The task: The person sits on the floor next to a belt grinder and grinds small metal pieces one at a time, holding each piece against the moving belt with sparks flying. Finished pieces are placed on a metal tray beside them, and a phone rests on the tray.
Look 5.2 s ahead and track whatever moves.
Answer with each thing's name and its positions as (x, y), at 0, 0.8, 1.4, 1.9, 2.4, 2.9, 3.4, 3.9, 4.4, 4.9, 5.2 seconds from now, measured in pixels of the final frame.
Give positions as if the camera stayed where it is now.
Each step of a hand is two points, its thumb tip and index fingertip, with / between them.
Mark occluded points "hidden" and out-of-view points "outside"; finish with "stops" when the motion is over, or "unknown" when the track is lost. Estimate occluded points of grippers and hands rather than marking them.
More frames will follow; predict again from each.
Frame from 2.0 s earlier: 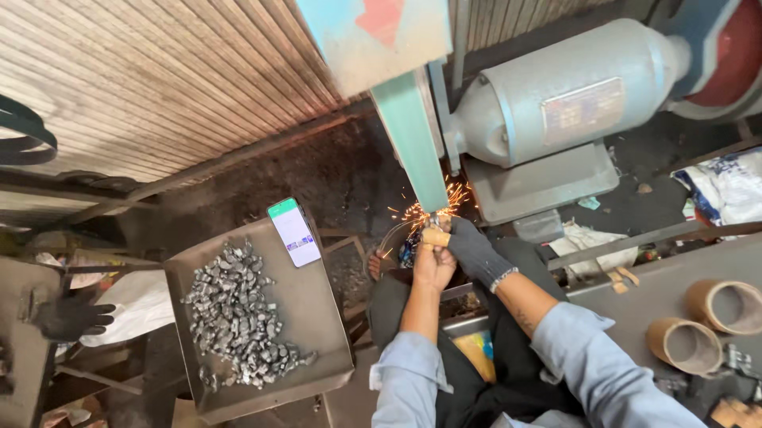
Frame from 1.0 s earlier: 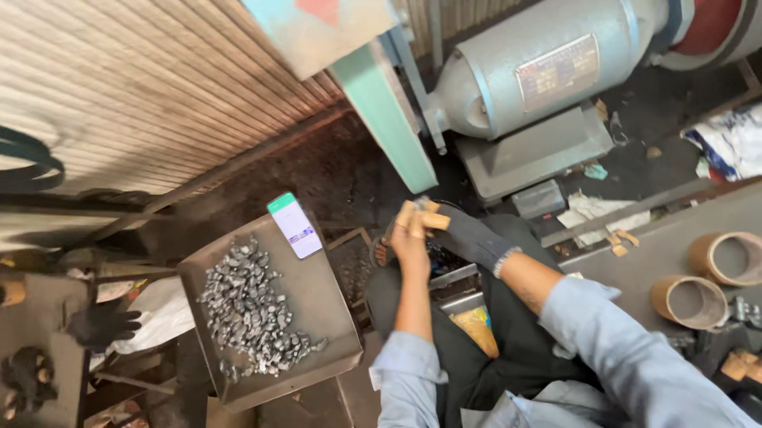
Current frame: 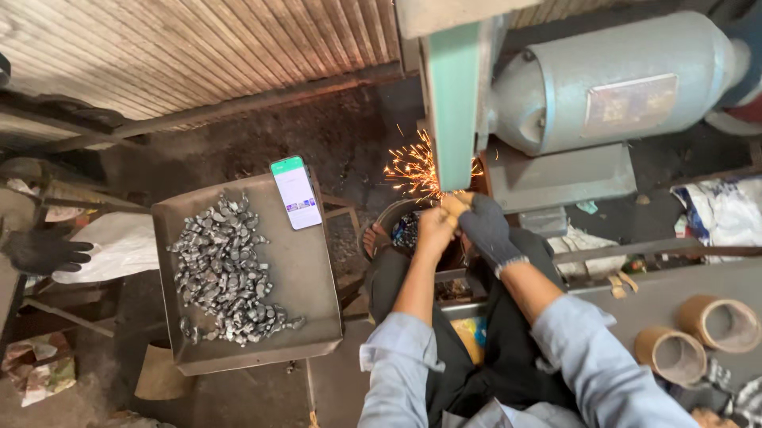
small metal piece: hidden hidden hidden (439, 241) (446, 196) (455, 225) (443, 272) (438, 275) (450, 272) (446, 273) (439, 281)
left hand: (461, 213)/(461, 214) (425, 190)/(423, 179) (298, 320)/(294, 309) (438, 253)/(438, 242) (448, 204)/(456, 202) (453, 242)/(456, 245) (343, 191)/(306, 176) (430, 295)/(410, 272) (454, 300)/(447, 282) (411, 312)/(405, 300) (414, 312)/(407, 301)
right hand: (449, 201)/(449, 207) (433, 206)/(427, 198) (431, 282)/(426, 256) (449, 236)/(441, 252) (435, 213)/(434, 206) (450, 257)/(450, 212) (442, 284)/(443, 274) (444, 285)/(435, 267) (453, 280)/(448, 263) (451, 283)/(442, 271) (446, 288)/(440, 275)

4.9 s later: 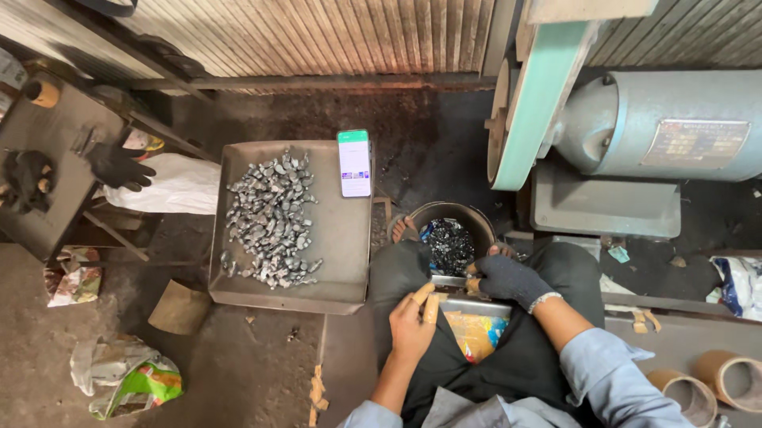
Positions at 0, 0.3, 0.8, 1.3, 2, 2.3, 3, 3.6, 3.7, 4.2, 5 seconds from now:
small metal piece: (473, 276) (465, 281) hidden hidden (457, 258) (492, 252) (475, 218) (481, 206) (486, 209) (486, 206) hidden
left hand: (435, 299)/(432, 286) (438, 299)/(434, 288) (439, 309)/(433, 295) (440, 311)/(433, 298) (467, 277)/(456, 250) (502, 261)/(495, 238) (476, 232)/(472, 226) (490, 223)/(493, 223) (488, 224)/(491, 217) (472, 211)/(476, 202) (318, 273)/(314, 251)
right hand: (476, 286)/(468, 274) (470, 289)/(466, 276) (467, 295)/(467, 285) (467, 301)/(462, 290) (464, 274)/(458, 260) (502, 240)/(492, 239) (483, 226)/(478, 211) (490, 209)/(485, 213) (489, 210)/(490, 208) (488, 213)/(477, 213) (448, 274)/(453, 249)

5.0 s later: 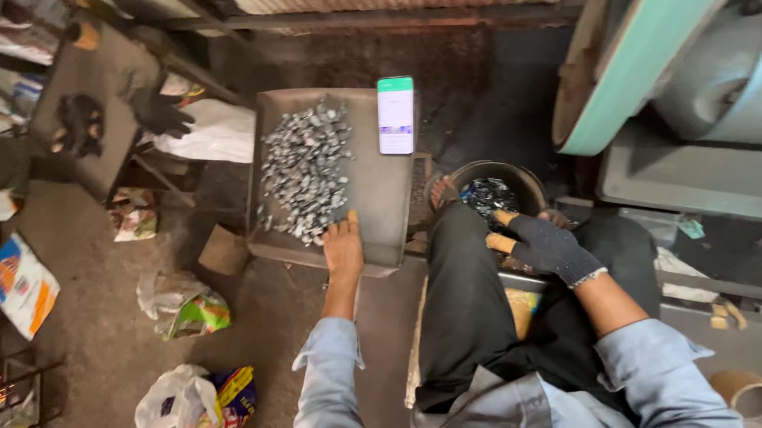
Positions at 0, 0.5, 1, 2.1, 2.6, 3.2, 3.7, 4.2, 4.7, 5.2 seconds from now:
small metal piece: hidden (523, 214) (546, 225) (553, 201) (532, 159) (548, 165) (564, 168) (541, 155) hidden hidden
left hand: (353, 230)/(349, 207) (518, 220)/(508, 192) (535, 246)/(544, 242) (545, 212)/(545, 197) (519, 146)/(522, 136) (555, 185)/(555, 179) (552, 186)/(553, 175) (531, 139)/(532, 133) (374, 181)/(373, 166) (434, 182)/(429, 165)
right hand: (493, 242)/(500, 214) (542, 219)/(518, 217) (547, 235)/(547, 214) (547, 215)/(561, 196) (521, 178)/(513, 165) (559, 171)/(553, 169) (562, 170)/(566, 165) (542, 160)/(534, 157) (509, 219)/(516, 196) (493, 234)/(506, 200)

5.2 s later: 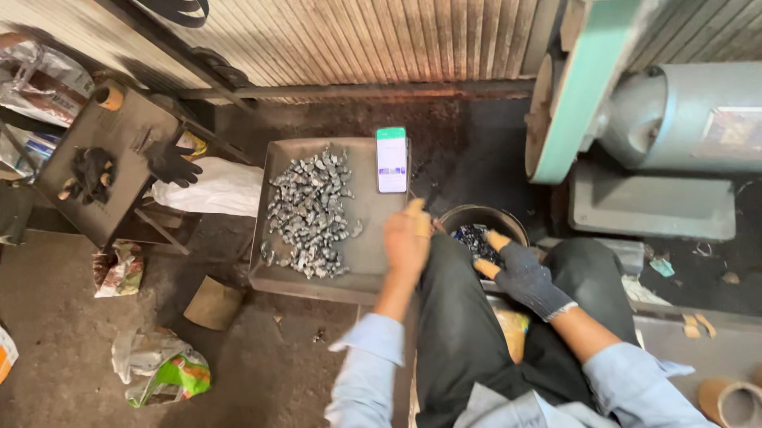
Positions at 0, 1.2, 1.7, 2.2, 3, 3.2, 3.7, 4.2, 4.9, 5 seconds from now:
small metal piece: hidden (520, 211) (527, 225) (505, 201) (527, 205) (534, 206) (514, 196) hidden hidden hidden
small metal piece: (356, 228) (356, 228) (356, 228) (356, 228) (356, 228) (356, 228) (356, 228) (419, 237) (534, 253) (549, 225)
left hand: (426, 220)/(421, 205) (525, 231)/(529, 235) (530, 236)/(523, 214) (495, 214)/(495, 204) (526, 227)/(529, 221) (526, 222)/(526, 210) (505, 187)/(506, 180) (385, 215)/(365, 199) (547, 269)/(555, 275) (538, 241)/(548, 247)
right hand: (482, 266)/(491, 235) (516, 232)/(511, 223) (537, 222)/(526, 216) (509, 230)/(509, 200) (532, 204)/(531, 199) (529, 207)/(534, 204) (517, 203)/(511, 195) (490, 252)/(499, 231) (550, 242)/(525, 245) (552, 239)/(527, 226)

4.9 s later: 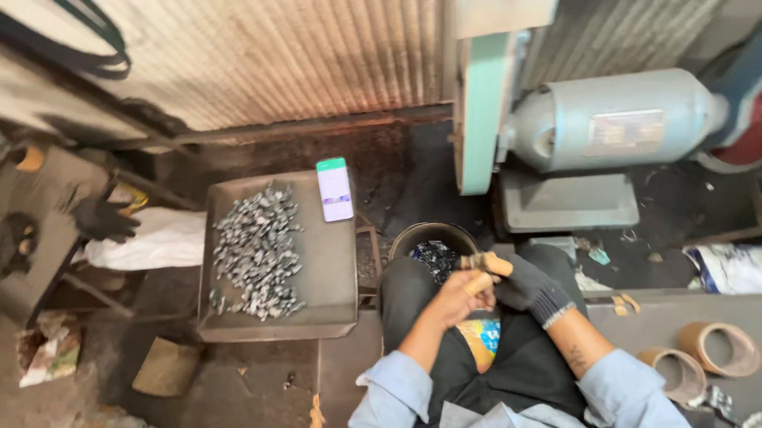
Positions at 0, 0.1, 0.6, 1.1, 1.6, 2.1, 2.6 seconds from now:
small metal piece: (473, 262) (481, 234) (466, 208) (481, 242) (443, 204) (464, 208) (475, 211)
left hand: (490, 275)/(498, 279) (478, 250)/(488, 255) (462, 227)/(466, 225) (474, 252)/(465, 232) (436, 220)/(438, 215) (473, 227)/(472, 224) (472, 228)/(470, 222)
right hand: (485, 250)/(466, 255) (484, 246)/(463, 238) (453, 222)/(451, 216) (478, 228)/(466, 230) (439, 238)/(435, 215) (467, 211)/(466, 212) (464, 219)/(473, 214)

